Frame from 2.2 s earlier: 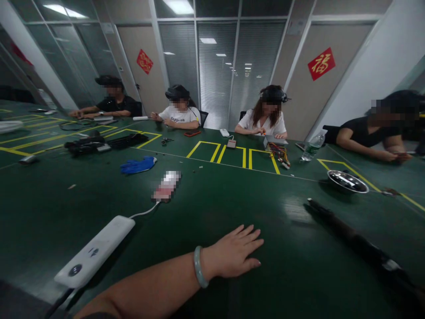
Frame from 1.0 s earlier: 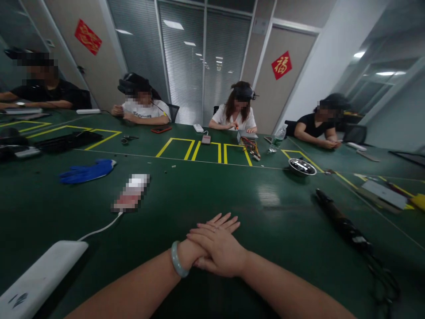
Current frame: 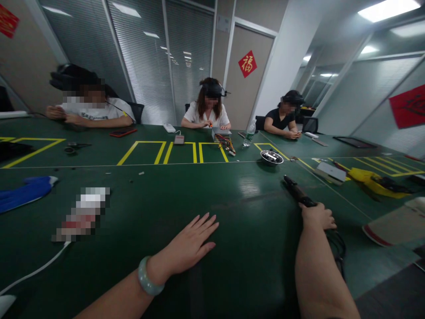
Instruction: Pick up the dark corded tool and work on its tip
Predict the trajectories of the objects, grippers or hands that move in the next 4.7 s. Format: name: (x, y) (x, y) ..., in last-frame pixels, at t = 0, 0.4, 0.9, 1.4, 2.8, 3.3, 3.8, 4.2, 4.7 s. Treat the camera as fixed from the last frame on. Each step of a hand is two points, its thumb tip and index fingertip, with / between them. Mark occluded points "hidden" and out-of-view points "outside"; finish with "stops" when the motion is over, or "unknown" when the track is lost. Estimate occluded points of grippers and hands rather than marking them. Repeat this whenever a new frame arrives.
dark corded electric screwdriver: (301, 197) (284, 188) (196, 210) (193, 217) stops
right hand: (302, 202)/(318, 207) (287, 194)/(294, 193) (210, 216)/(210, 204) (223, 213)/(221, 196) (237, 210)/(235, 209) (234, 211)/(232, 210) stops

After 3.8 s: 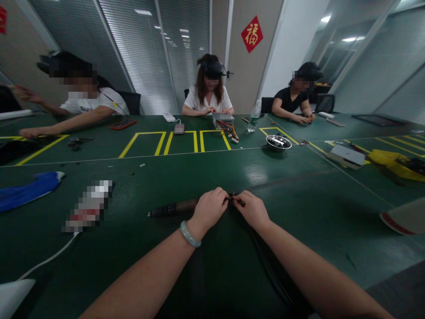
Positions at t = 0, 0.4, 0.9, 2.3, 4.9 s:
dark corded electric screwdriver: (190, 206) (190, 206) (190, 206) (190, 207) (297, 189)
left hand: (226, 201)/(227, 200) (228, 202)/(228, 200) (227, 201)/(227, 199) (226, 201)/(227, 197) (210, 247)/(217, 217)
right hand: (236, 201)/(234, 201) (236, 202)/(233, 201) (235, 202)/(233, 202) (235, 200)/(230, 199) (178, 260)/(168, 236)

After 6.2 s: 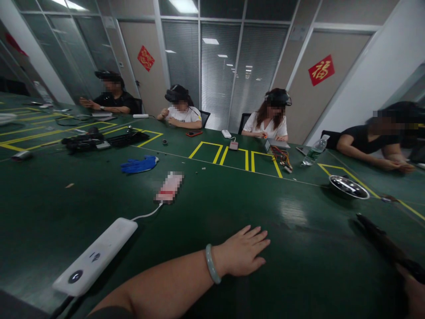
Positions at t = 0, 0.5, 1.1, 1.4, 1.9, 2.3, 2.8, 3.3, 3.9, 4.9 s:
dark corded electric screwdriver: (367, 238) (346, 224) (247, 229) (250, 232) (245, 228) (248, 229) (248, 227) (248, 227) (249, 228) (280, 229)
left hand: (267, 262)/(273, 241) (267, 263)/(273, 241) (265, 277)/(279, 284) (267, 273)/(284, 281) (276, 254)/(286, 239) (288, 247)/(289, 242) (290, 245)/(286, 241) (290, 245)/(286, 242) (288, 244)/(286, 242) (272, 285)/(286, 266)

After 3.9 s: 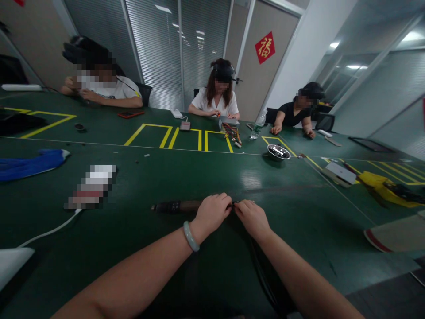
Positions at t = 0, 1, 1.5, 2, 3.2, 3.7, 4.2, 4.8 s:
dark corded electric screwdriver: (193, 206) (225, 198) (257, 198) (299, 197) (299, 197) (299, 194) (299, 192) (213, 190)
left hand: (230, 209)/(229, 207) (212, 249)/(225, 228) (212, 250)/(224, 228) (212, 245)/(223, 226) (212, 245)/(222, 226) unknown
right hand: (238, 208)/(235, 209) (261, 200)/(257, 197) unknown

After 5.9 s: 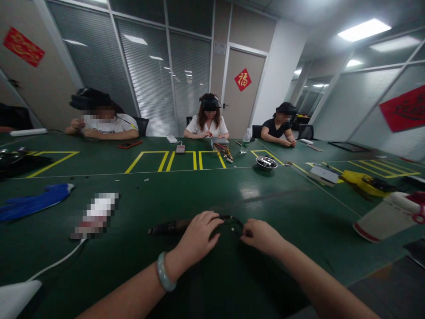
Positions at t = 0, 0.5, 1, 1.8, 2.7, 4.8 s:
dark corded electric screwdriver: (186, 226) (191, 223) (190, 220) (189, 220) (187, 221) (278, 206)
left hand: (218, 235)/(224, 223) (225, 222)/(225, 218) (225, 219)/(225, 217) (223, 219)/(223, 218) (222, 217)/(224, 216) (209, 244)/(214, 222)
right hand: (243, 239)/(246, 240) (233, 215)/(233, 221) (235, 219)/(232, 220) (233, 219)/(230, 220) (231, 216)/(226, 216) (285, 216)/(296, 208)

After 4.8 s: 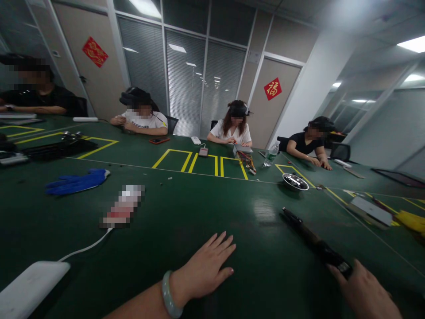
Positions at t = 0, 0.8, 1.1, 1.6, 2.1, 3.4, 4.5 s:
dark corded electric screwdriver: (315, 242) (315, 241) (315, 241) (310, 236) (266, 218) (218, 238) (217, 237)
left hand: (232, 273)/(239, 246) (228, 275)/(237, 247) (231, 269)/(239, 245) (232, 270)/(239, 245) (233, 272)/(241, 250) (240, 269)/(247, 261) (256, 242)/(253, 239)
right hand: (324, 258)/(339, 250) (210, 279)/(201, 246) (282, 219)/(293, 210) (311, 238)/(318, 241) (268, 224)/(270, 218) (269, 263)/(269, 259) (264, 244)/(261, 243)

